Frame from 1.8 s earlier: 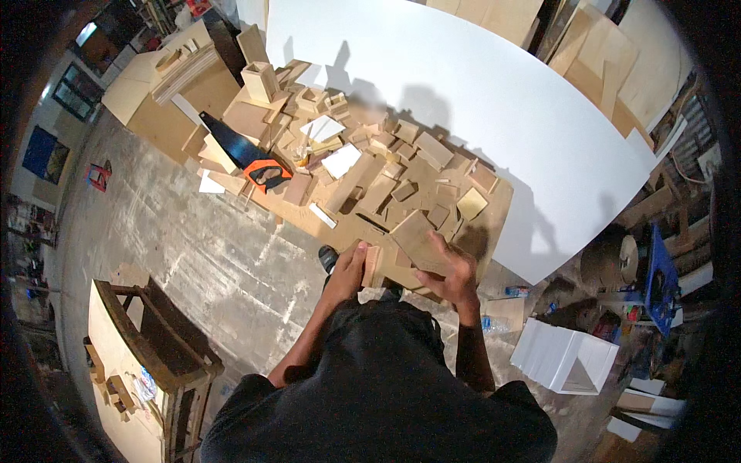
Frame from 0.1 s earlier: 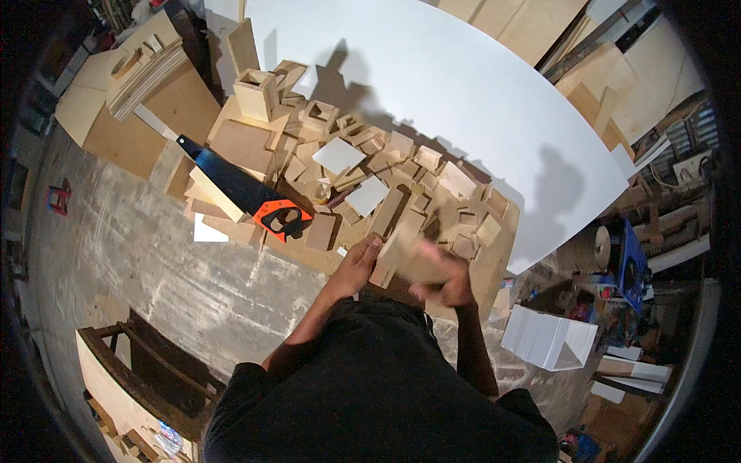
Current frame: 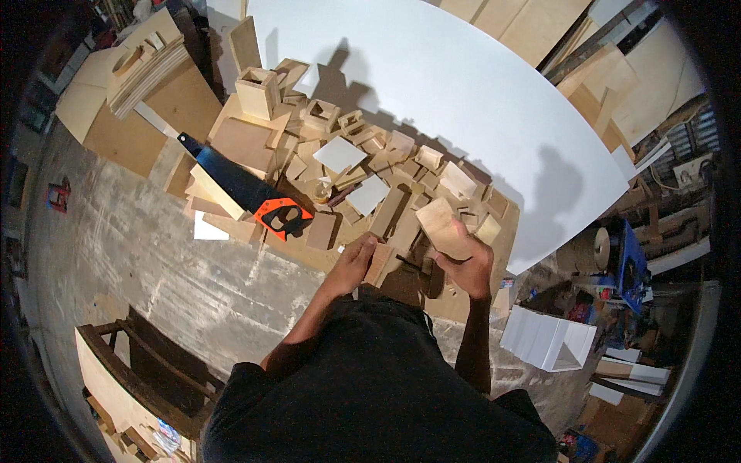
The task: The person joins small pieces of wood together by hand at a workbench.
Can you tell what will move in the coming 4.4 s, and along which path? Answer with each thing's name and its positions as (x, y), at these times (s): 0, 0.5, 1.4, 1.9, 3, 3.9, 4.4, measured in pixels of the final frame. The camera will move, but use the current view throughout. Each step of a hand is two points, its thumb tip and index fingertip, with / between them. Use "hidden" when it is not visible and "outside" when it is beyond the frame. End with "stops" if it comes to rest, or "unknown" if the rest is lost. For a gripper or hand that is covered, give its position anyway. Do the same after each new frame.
large wooden sanding block: (445, 229) (426, 245) (404, 281) (397, 287) (479, 257) (460, 297) (471, 271)
reddish-brown plywood panel: (379, 264) (373, 265) (377, 295) hidden (440, 287) (432, 303) (434, 301)
left hand: (375, 239)/(381, 248) (368, 242)/(376, 249) (369, 258)/(377, 266) (380, 261)/(384, 267) (431, 262)/(433, 264) (427, 264)/(423, 258) (428, 270)/(425, 263)
right hand: (436, 258)/(449, 226) (421, 277)/(431, 246) (405, 316)/(414, 273) (400, 319)/(409, 274) (476, 287)/(488, 250) (467, 326)/(470, 280) (473, 301)/(477, 260)

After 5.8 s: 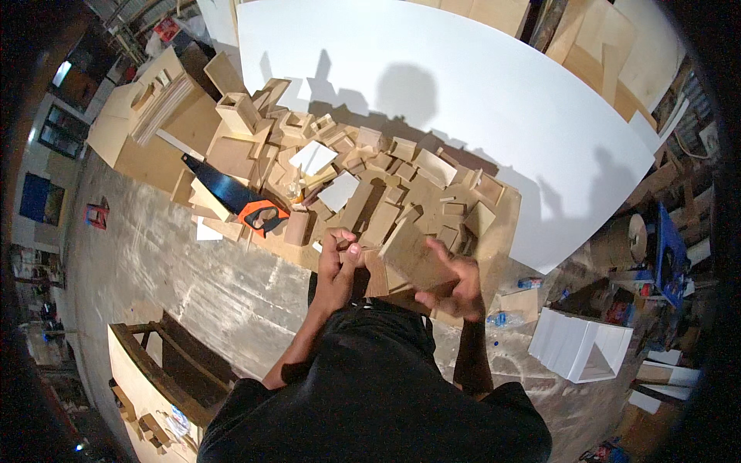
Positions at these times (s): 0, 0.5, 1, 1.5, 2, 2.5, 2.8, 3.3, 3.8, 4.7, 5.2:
large wooden sanding block: (416, 256) (390, 275) (415, 249) (425, 249) (417, 275) (429, 250) (425, 268) (420, 253) (442, 240) (423, 247) (413, 258)
reddish-brown plywood panel: (374, 273) (354, 278) (368, 279) (368, 270) (375, 277) (393, 274) (386, 265) (391, 270) (393, 267) (387, 253) (386, 270)
left hand: (356, 246)/(353, 239) (339, 249)/(342, 242) (348, 251)/(348, 243) (348, 240)/(345, 234) (370, 247)/(368, 239) (380, 243)/(378, 235) (376, 234)/(375, 228) (377, 232)/(376, 223) (378, 236)/(374, 229) (402, 263)/(398, 240) (400, 281)/(408, 258)
right hand: (422, 293)/(432, 240) (407, 307)/(410, 253) (414, 282)/(428, 236) (426, 280)/(437, 245) (424, 312)/(431, 255) (428, 283)/(443, 235) (428, 302)/(440, 249) (424, 289)/(438, 240) (436, 277)/(453, 228) (411, 277)/(442, 235) (410, 287)/(439, 237)

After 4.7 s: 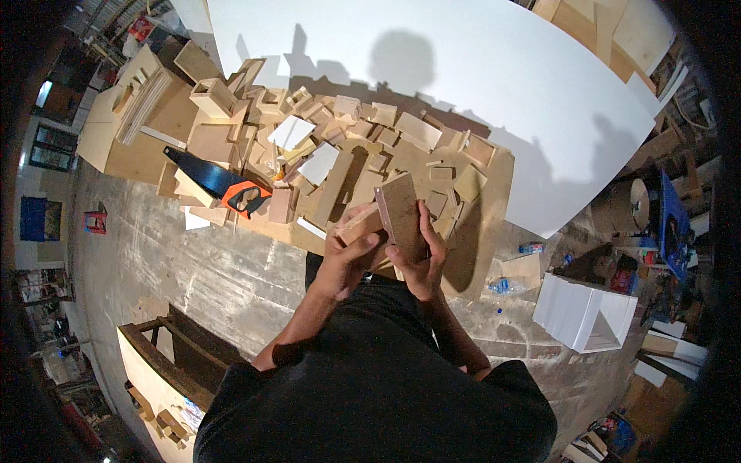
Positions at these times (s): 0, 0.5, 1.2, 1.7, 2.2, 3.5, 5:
large wooden sanding block: (401, 216) (389, 229) (424, 203) (389, 229) (369, 225) (368, 239) (409, 204)
reddish-brown plywood panel: (360, 225) (362, 244) (372, 236) (340, 245) (348, 248) (338, 218) (351, 241)
left hand: (376, 235)/(373, 209) (378, 254)/(385, 229) (375, 253)/(380, 227) (323, 201)/(363, 210) (330, 208)/(378, 213) (304, 199)/(339, 194) (338, 207)/(362, 218)
right hand: (389, 249)/(423, 202) (387, 260)/(417, 204) (419, 242)/(439, 199) (390, 265)/(400, 220) (364, 258)/(390, 215) (368, 270)/(393, 214) (411, 239)/(423, 191)

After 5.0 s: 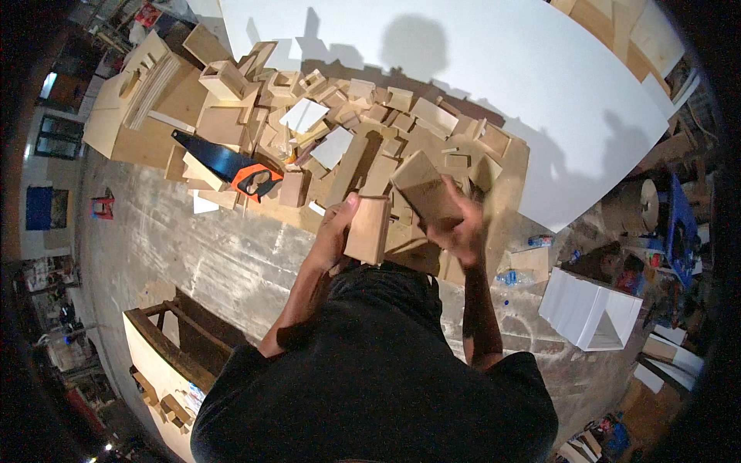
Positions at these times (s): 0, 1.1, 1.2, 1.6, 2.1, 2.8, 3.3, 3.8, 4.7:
large wooden sanding block: (426, 192) (425, 206) (410, 218) (441, 206) (426, 197) (450, 200) (497, 233) (482, 242) (401, 245)
reddish-brown plywood panel: (367, 229) (378, 217) (372, 218) (355, 221) (355, 229) (356, 233) (352, 238) (358, 230) (373, 250)
left hand: (355, 194)/(378, 205) (373, 229)/(380, 205) (376, 228)/(381, 207) (368, 231)/(356, 212) (358, 235)/(352, 214) (362, 237)/(358, 219) (363, 253)/(358, 243) (365, 255)/(360, 234) (390, 265)/(385, 261)
right hand: (427, 229)/(441, 180) (422, 225)/(433, 197) (413, 242)/(429, 199) (437, 237)/(457, 195) (424, 236)/(439, 187) (444, 225)/(457, 196) (485, 239)/(504, 248) (481, 245)/(495, 241) (416, 243)/(417, 223)

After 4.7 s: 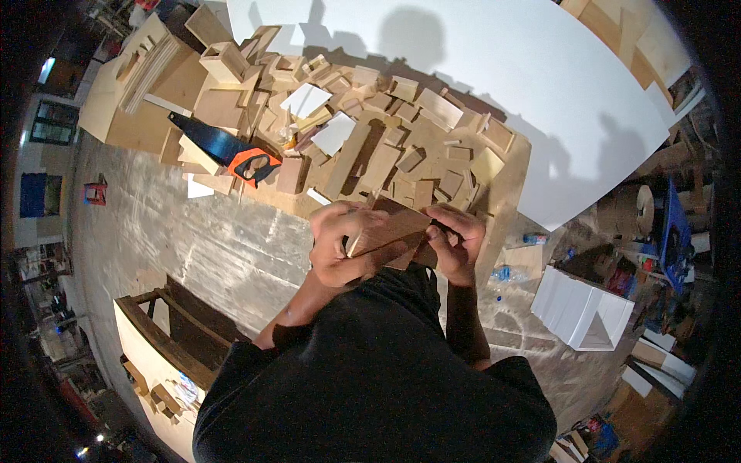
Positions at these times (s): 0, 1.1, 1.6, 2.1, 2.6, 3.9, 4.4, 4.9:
large wooden sanding block: (408, 231) (462, 202) (477, 222) stops
reddish-brown plywood panel: (382, 235) (341, 241) (345, 220) (341, 216) (357, 212) (321, 219) (334, 207) (349, 199)
small pale plywood strip: (444, 224) (444, 224) (444, 224) (435, 208) (400, 211) (331, 186) (359, 178) (372, 169)
left hand: (398, 252)/(395, 247) (351, 212)/(350, 218) (339, 204)/(340, 200) (346, 198)/(355, 190) (372, 190)/(373, 183) (320, 186)/(319, 184) (328, 174)/(325, 177) (344, 168)/(340, 169)
right hand: (424, 231)/(425, 210) (474, 218)/(475, 211) (435, 236)/(447, 229) (433, 220)/(442, 200) (401, 220)/(393, 183) (347, 223)/(345, 166) (375, 215)/(372, 162) (392, 200)/(382, 155)

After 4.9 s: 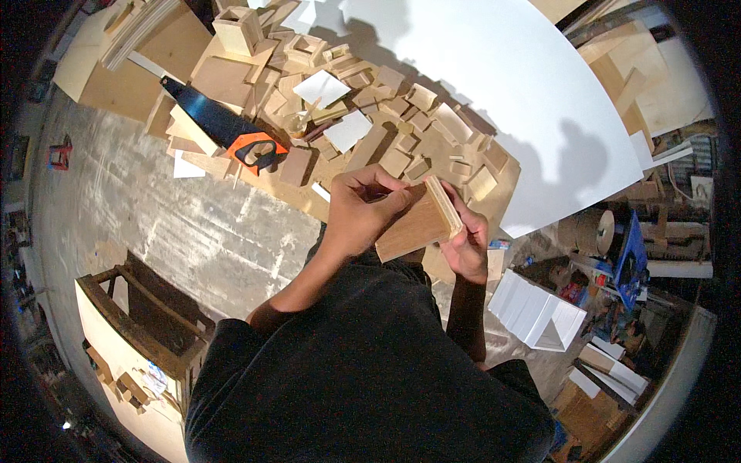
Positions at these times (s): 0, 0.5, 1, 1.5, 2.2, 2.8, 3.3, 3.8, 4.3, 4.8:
reddish-brown plywood panel: (411, 225) (412, 215) (414, 212) (410, 205) (410, 200) (417, 194) (420, 192) (411, 214) (400, 227) (413, 221)
small pale plywood strip: (443, 205) (444, 195) (443, 191) (435, 179) (426, 170) (428, 165) (439, 159) (452, 167) (458, 226) (460, 214)
left hand: (409, 194)/(403, 193) (410, 186)/(406, 185) (410, 182)/(406, 183) (402, 179)/(402, 179) (394, 172)/(392, 168) (415, 188)/(397, 158) (413, 186)/(404, 159) (406, 206)/(407, 174) (400, 220)/(415, 196) (410, 208)/(419, 190)
right hand: (461, 237)/(437, 184) (461, 224)/(442, 177) (460, 220)/(441, 174) (453, 199)/(439, 172) (446, 190)/(433, 174) (439, 189)/(434, 172) (464, 178)/(449, 170) (479, 175)/(457, 176) (460, 189)/(459, 206) (450, 170)/(439, 179)

